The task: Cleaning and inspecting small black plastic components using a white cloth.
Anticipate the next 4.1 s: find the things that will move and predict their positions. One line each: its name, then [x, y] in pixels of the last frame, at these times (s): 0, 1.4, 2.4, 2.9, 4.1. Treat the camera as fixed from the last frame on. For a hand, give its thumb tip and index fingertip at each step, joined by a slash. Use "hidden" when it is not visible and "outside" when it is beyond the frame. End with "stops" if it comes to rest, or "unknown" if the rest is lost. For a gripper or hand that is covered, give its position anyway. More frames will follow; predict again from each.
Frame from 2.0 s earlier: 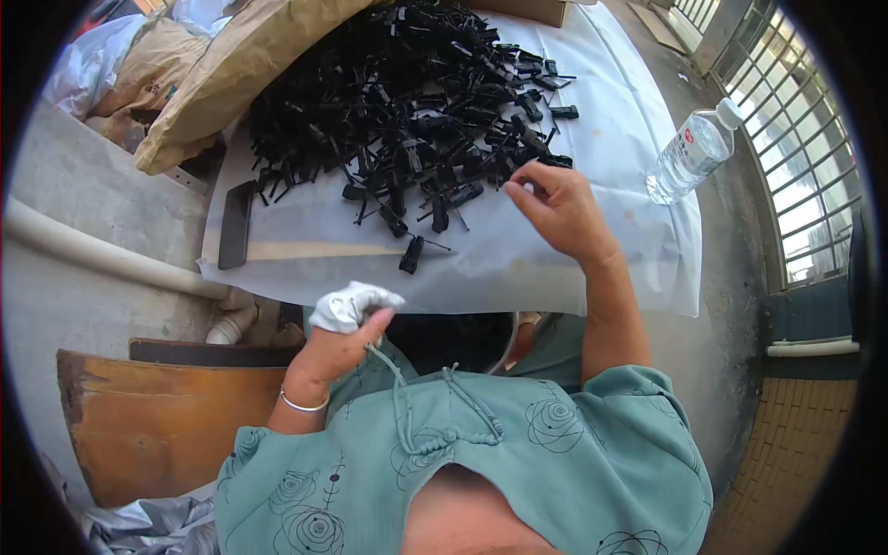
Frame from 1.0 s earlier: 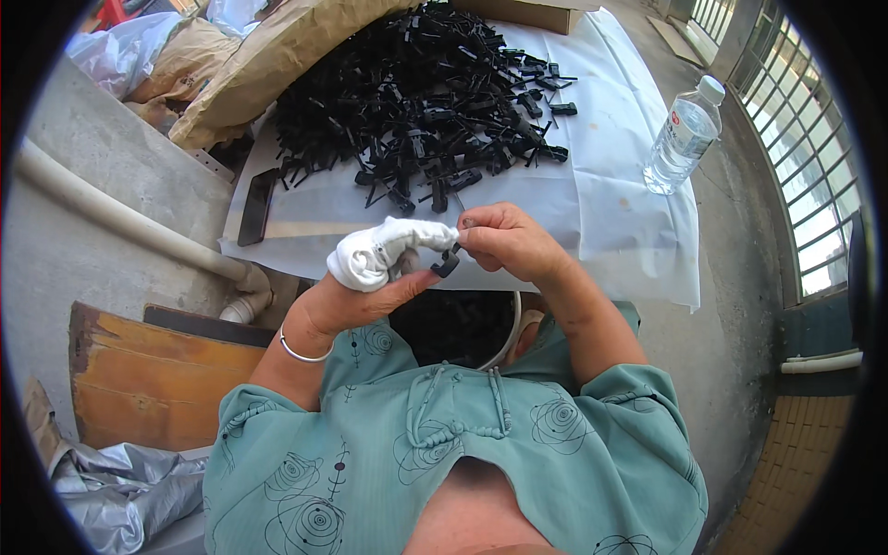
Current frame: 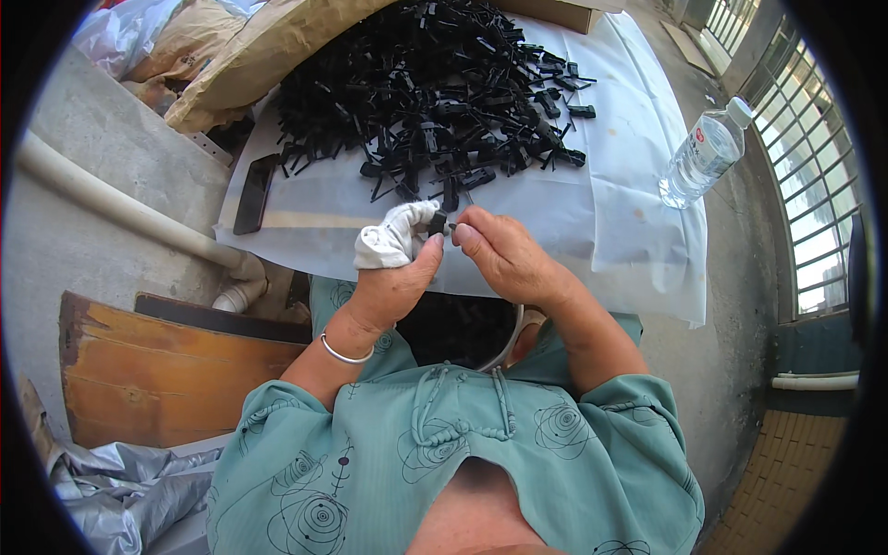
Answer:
white cloth: [393, 236] [399, 251] [367, 97] [371, 143] [394, 187]
black plastic component: [437, 223] [424, 242] hidden hidden hidden
left hand: [440, 240]/[438, 214] [428, 255]/[434, 228] [412, 99]/[397, 82] [407, 138]/[426, 119] [435, 190]/[436, 162]
right hand: [451, 231]/[465, 241] [430, 246]/[443, 254] [468, 200]/[468, 193] [518, 146]/[508, 160] [476, 191]/[481, 169]

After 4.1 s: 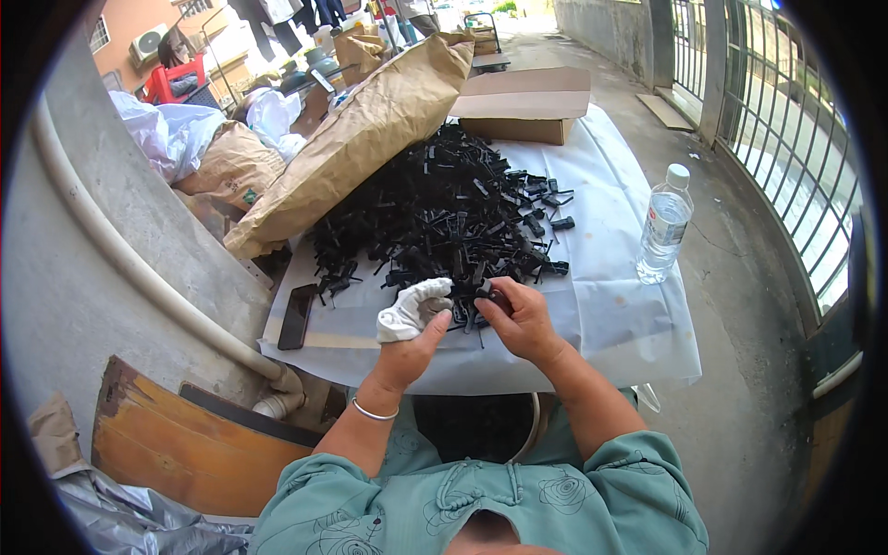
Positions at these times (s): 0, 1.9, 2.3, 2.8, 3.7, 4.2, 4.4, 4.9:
white cloth: [411, 309] [431, 361] [415, 341] [426, 348] [395, 315] [426, 329] [427, 338] [431, 349]
black plastic component: [488, 294] [457, 351] [438, 335] [447, 344] hidden hidden hidden hidden
left hand: [442, 310]/[441, 288] [461, 357]/[460, 332] [444, 341]/[444, 318] [454, 355]/[461, 338] [434, 312]/[435, 294] [456, 329]/[457, 308] [457, 334]/[460, 317] [463, 349]/[460, 327]
right hand: [475, 307]/[477, 289] [464, 346]/[472, 360] [475, 356]/[475, 351] [463, 350]/[471, 349] [496, 315]/[490, 300] [460, 358]/[455, 345] [464, 332]/[474, 331] [466, 338]/[477, 347]

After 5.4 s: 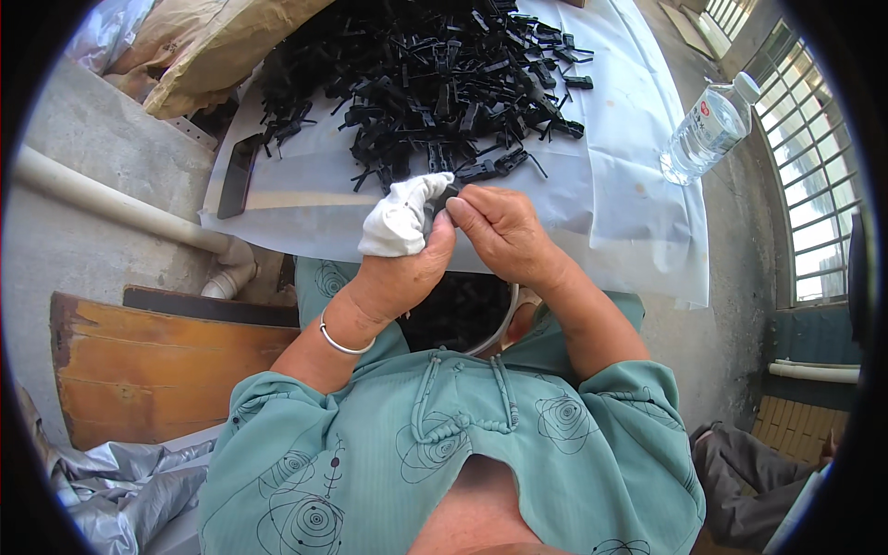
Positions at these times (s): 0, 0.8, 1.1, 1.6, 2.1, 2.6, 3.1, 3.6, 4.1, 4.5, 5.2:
white cloth: [401, 216] [402, 202] [405, 224] [322, 172] [363, 203] [264, 121] [341, 38] [361, 11] [418, 186] [411, 169] [411, 201]
black plastic component: [443, 198] [430, 198] [429, 208] [340, 160] [280, 162] stops
black plastic component: hidden hidden hidden hidden hidden hidden hidden [513, 149] [457, 178] [453, 179] [460, 201]
left hand: [445, 213]/[444, 181] [436, 215]/[446, 187] [436, 227]/[443, 200] [354, 171]/[349, 133] [392, 193]/[395, 184] [299, 132]/[279, 113] [380, 48]/[369, 32] [414, 24]/[427, 24] [442, 175]/[462, 167] [456, 171]/[463, 151] [456, 208]/[463, 175]
right hand: [449, 206]/[465, 218] [449, 211]/[460, 216] [436, 217]/[445, 233] [483, 179]/[492, 178] [485, 183]/[488, 166] [483, 189]/[483, 168] [479, 198]/[484, 183] [501, 152]/[505, 144] [473, 183]/[458, 166] [450, 216]/[461, 186] [459, 187]/[482, 195]

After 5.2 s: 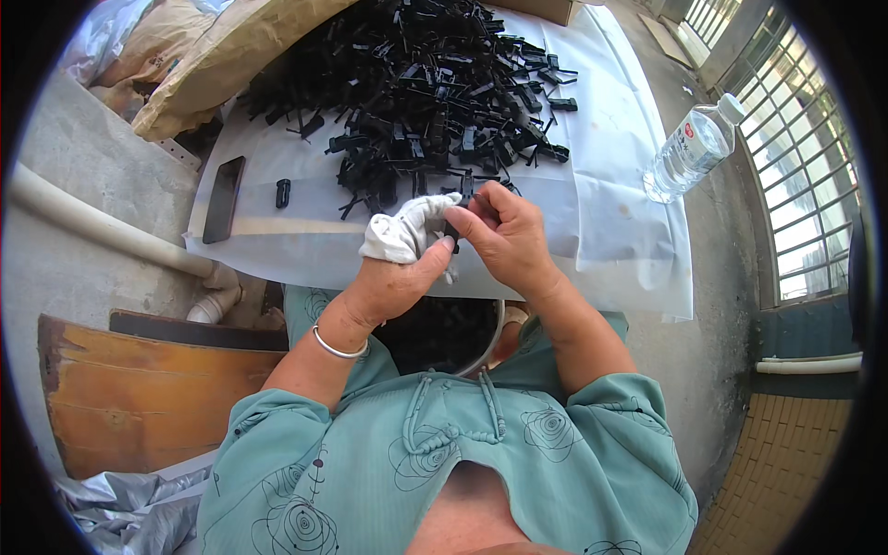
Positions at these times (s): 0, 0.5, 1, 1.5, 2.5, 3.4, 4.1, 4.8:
white cloth: [404, 229] [401, 235] [392, 217] [407, 247] [389, 222] [396, 245] [397, 231] [290, 193]
small trimming knife: hidden hidden [463, 230] [461, 238] [456, 253] hidden [461, 223] [471, 224]
black plastic component: [454, 230] [438, 221] [419, 210] [432, 234] [276, 186] stops
black plastic component: hidden hidden hidden hidden [433, 215] [431, 227] [426, 227] [342, 191]
left hand: [449, 235]/[455, 202] [445, 237]/[444, 204] [424, 220]/[433, 188] [435, 248]/[443, 221] [437, 232]/[432, 204] [436, 237]/[437, 211] [431, 240]/[442, 212] [316, 188]/[328, 152]
right hand: [451, 215]/[474, 222] [444, 220]/[452, 243] [453, 239]/[456, 228] [438, 240]/[449, 252] [447, 253]/[458, 254] [435, 223]/[436, 242] [438, 229]/[448, 228] [418, 213]/[444, 212]

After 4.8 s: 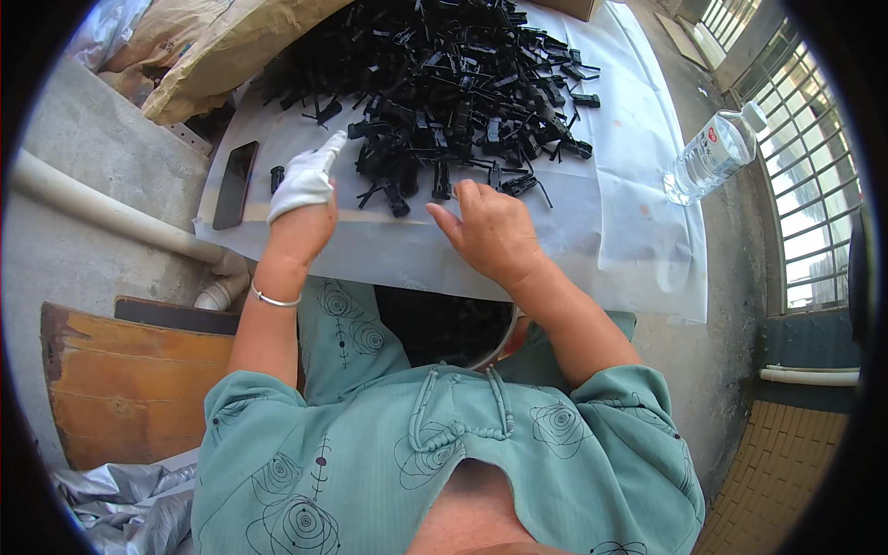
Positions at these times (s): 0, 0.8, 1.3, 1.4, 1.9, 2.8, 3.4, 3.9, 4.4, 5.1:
white cloth: [307, 179] [433, 213] [415, 217] [412, 216] [409, 225] [412, 222] [376, 232] [342, 205] [416, 200] [401, 213]
small trimming knife: [494, 217] [505, 219] [494, 209] [470, 210] [474, 214] [482, 222] hidden hidden [487, 197] hidden
black plastic component: [362, 178] [288, 148] stops
black plastic component: hidden [484, 222] [463, 209] [455, 208] [451, 214] [441, 221] [399, 228] [301, 159] stops
black plastic component: hidden hidden hidden hidden hidden hidden hidden [414, 202] [463, 231] [448, 203]
left hand: [335, 175]/[348, 138] [477, 243]/[486, 210] [462, 230]/[466, 201] [459, 229]/[461, 202] [453, 224]/[449, 189] [450, 233]/[461, 205] [405, 237]/[409, 205] [370, 196]/[382, 175] [464, 224]/[466, 208] [448, 222]/[448, 197]
right hand: [439, 204]/[465, 203] [486, 234]/[494, 215] [471, 209]/[486, 212] [469, 214]/[479, 224] [459, 215]/[458, 228] [453, 225]/[464, 231] [423, 221]/[436, 242] [412, 218]/[433, 203] [470, 209]/[479, 191] [459, 205]/[468, 220]

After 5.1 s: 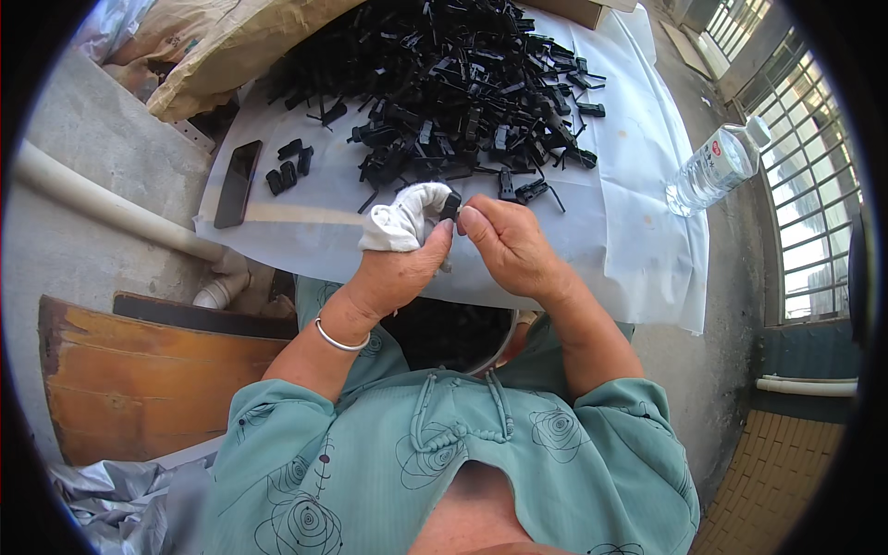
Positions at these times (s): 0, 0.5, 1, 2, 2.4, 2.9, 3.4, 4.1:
white cloth: [402, 218] [392, 236] [375, 230] [370, 234] [364, 233] [358, 232] [388, 250] [373, 252]
small trimming knife: hidden hidden hidden hidden [459, 221] [445, 244] [445, 239] hidden
black plastic component: [450, 208] [425, 224] [423, 216] [420, 222] [411, 218] [397, 224] [418, 242] [397, 238]
left hand: [450, 228]/[450, 202] [432, 237]/[428, 208] [424, 234]/[420, 205] [421, 238]/[416, 211] [414, 232]/[410, 206] [378, 212]/[387, 197] [418, 250]/[434, 222] [403, 251]/[409, 224]
right hand: [461, 211]/[469, 226] [432, 216]/[436, 236] [443, 217]/[445, 237] [432, 221]/[434, 251] [439, 229]/[440, 233] [436, 255]/[432, 241] [432, 247]/[429, 232] [404, 241]/[413, 250]

